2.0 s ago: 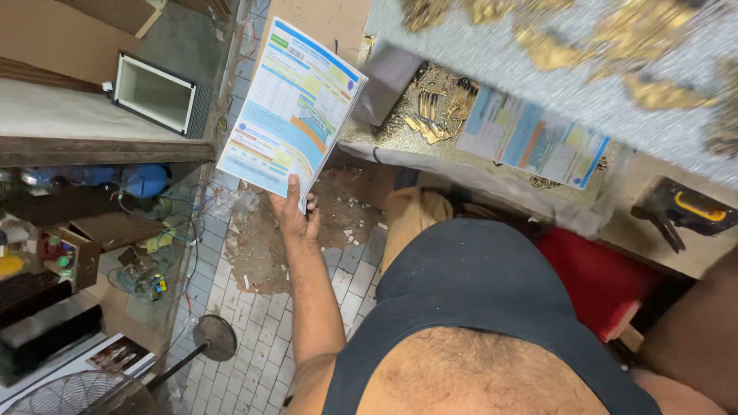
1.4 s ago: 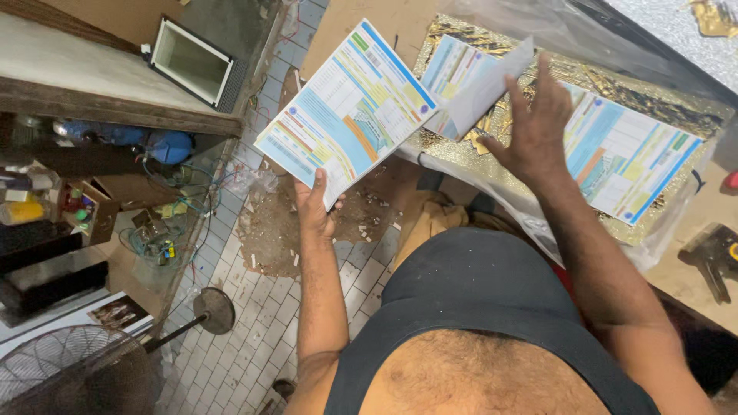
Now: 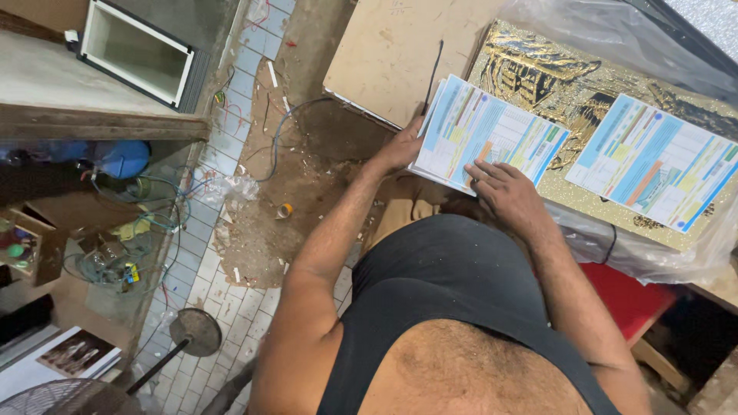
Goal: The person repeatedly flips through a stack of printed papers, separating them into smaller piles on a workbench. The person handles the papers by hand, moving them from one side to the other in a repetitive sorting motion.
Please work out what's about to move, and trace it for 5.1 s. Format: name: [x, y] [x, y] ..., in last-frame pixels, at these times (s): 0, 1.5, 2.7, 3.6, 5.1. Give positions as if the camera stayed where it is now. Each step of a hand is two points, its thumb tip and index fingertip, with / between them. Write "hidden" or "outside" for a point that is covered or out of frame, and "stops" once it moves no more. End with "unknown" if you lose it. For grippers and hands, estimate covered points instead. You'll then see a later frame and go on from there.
stack of printed papers: [484, 141] [491, 148] [516, 171] [532, 155] [440, 123]
printed blue and white sheet: [654, 163] [679, 169] [563, 169] hidden hidden
left hand: [432, 135]/[438, 122] [445, 147]/[443, 128] [442, 168]/[457, 130] [471, 145]/[471, 129] [401, 164]/[390, 138]
right hand: [482, 198]/[476, 186] [607, 185]/[617, 181] [562, 175]/[580, 161] [578, 181]/[573, 172] [598, 227]/[627, 225]

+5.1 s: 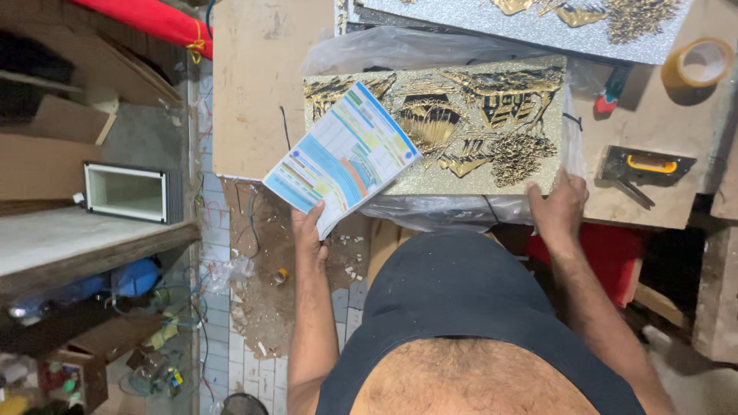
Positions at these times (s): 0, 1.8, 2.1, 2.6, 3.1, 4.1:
stack of printed papers: [343, 156] [265, 181] [275, 168] [303, 163] [322, 165] [393, 150]
printed blue and white sheet: hidden [372, 130] [372, 130] [402, 111] [412, 114] [383, 150]
gold relief panel with huts and tree: [436, 127] [485, 42] [405, 46] stops
left hand: [322, 203]/[307, 185] [268, 235]/[261, 222] [267, 226]/[253, 205] [280, 210]/[268, 191] [293, 201]/[281, 181] [357, 163]/[353, 150]
right hand: [528, 186]/[556, 173] [523, 100]/[548, 62] [420, 142]/[423, 121] [402, 149]/[398, 136] [408, 143]/[410, 136] [389, 206]/[381, 184]

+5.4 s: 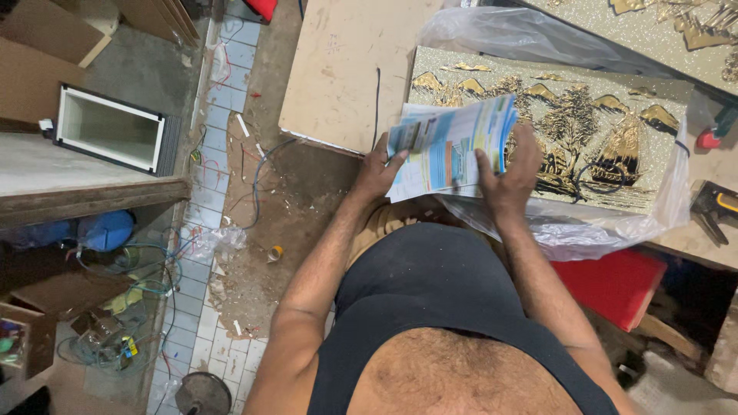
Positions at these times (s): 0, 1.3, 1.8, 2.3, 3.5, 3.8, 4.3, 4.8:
stack of printed papers: [447, 152] [483, 151] [492, 166] [458, 150] [353, 158] [365, 143] [363, 149] [378, 140]
printed blue and white sheet: hidden hidden hidden hidden [511, 121] [511, 121] [512, 127] [548, 131]
left hand: [403, 156]/[402, 141] [424, 149]/[419, 138] [442, 175]/[436, 152] [428, 184]/[419, 166] [349, 209]/[330, 190] [349, 198]/[331, 179] [339, 198]/[326, 176] [346, 180]/[338, 162]
right hand: [471, 154]/[507, 127] [522, 164]/[531, 158] [549, 180]/[550, 161] [628, 207]/[652, 204] [684, 129]/[697, 117] [489, 158]/[498, 129] [478, 167]/[489, 140] [505, 141]/[510, 134]

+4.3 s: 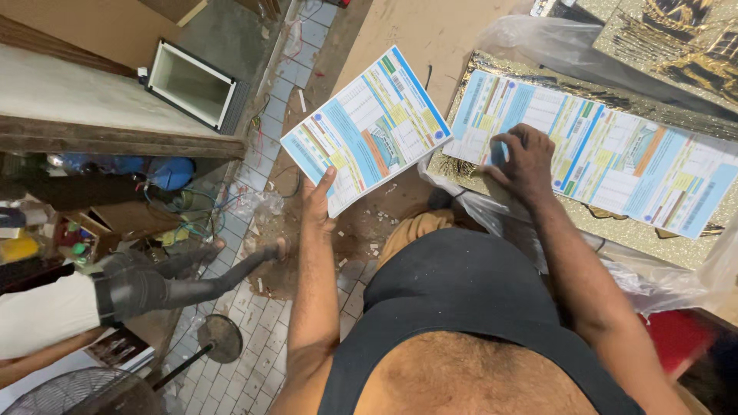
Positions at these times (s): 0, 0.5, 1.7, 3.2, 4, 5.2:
stack of printed papers: [367, 129] [383, 123] [483, 158] [481, 156] [483, 159] [532, 149]
printed blue and white sheet: [515, 129] [553, 139] [485, 153] [481, 153] hidden hidden
printed blue and white sheet: [655, 173] [655, 173] [655, 173] [662, 167] [495, 159] hidden
left hand: [333, 170]/[327, 149] [345, 156]/[342, 138] [443, 153]/[443, 148] [442, 152]/[444, 144] [441, 149]/[445, 142] [470, 143]/[469, 125]
right hand: [481, 169]/[497, 143] [514, 148]/[521, 141] [492, 182]/[509, 163] [603, 180]/[617, 181] [446, 204]/[450, 185] [561, 178]/[587, 171]

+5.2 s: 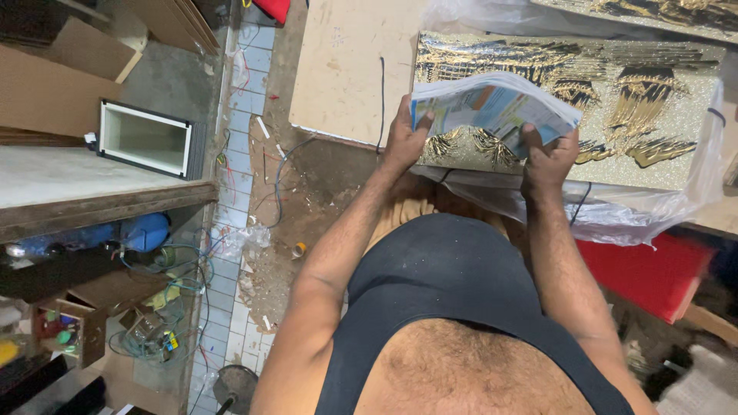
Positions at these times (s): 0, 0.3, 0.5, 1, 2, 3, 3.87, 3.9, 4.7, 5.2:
stack of printed papers: [494, 107] [498, 114] [496, 117] [490, 138] [419, 111] [308, 168] [345, 122] [349, 122] [376, 115] [382, 117]
printed blue and white sheet: hidden hidden hidden hidden hidden [447, 94] [447, 94] [447, 94] [490, 80] [492, 90]
gold relief panel with houses and palms: [565, 110] [565, 110] [565, 110] [565, 110] [565, 110] outside outside stops
left hand: [433, 116]/[427, 98] [435, 121]/[430, 104] [432, 120]/[427, 107] [424, 142]/[419, 108] [392, 156]/[391, 138] [316, 223]/[316, 208] [338, 181]/[345, 170] [340, 181]/[346, 169] [348, 164]/[352, 156] [357, 160]/[366, 155]
right hand: [528, 128]/[551, 116] [527, 138]/[546, 125] [528, 141]/[534, 144] [533, 162]/[540, 144] [641, 174]/[665, 173] outside/[730, 58] [509, 110]/[516, 93] [496, 119]/[503, 99] [469, 133]/[474, 108] [520, 86]/[539, 50]

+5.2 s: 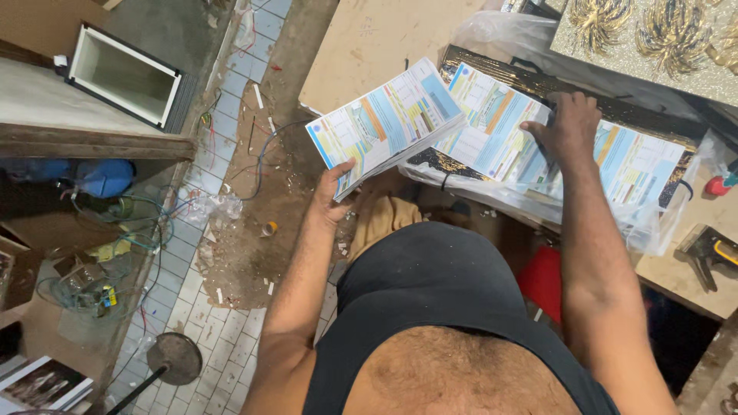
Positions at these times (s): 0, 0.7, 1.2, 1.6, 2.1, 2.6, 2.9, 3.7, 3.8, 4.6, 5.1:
stack of printed papers: [386, 124] [438, 136] [438, 141] [452, 159] [441, 157] [450, 159] [453, 157] [463, 151] [465, 152] [464, 157] [464, 159]
printed blue and white sheet: [496, 124] [560, 100] [514, 126] [574, 151] [533, 171] [469, 159] [470, 158] [478, 148] [480, 150] [483, 149] [486, 151]
left hand: [351, 162]/[361, 158] [414, 163]/[418, 161] [422, 161]/[426, 158] [414, 168]/[417, 157] [419, 166]/[421, 159] [416, 157]/[425, 157] [420, 155]/[424, 154] [397, 131]/[422, 140] [397, 131]/[423, 141] [403, 133]/[404, 121] [415, 147]/[413, 149]
right hand: [523, 129]/[550, 99] [543, 162]/[541, 165] [510, 168]/[510, 161] [609, 186]/[605, 184] [579, 183]/[566, 172] [505, 139]/[508, 132] [454, 147]/[463, 126] [425, 191]/[428, 169] [430, 183]/[432, 169] [488, 159]/[488, 155] [491, 155]/[491, 162]

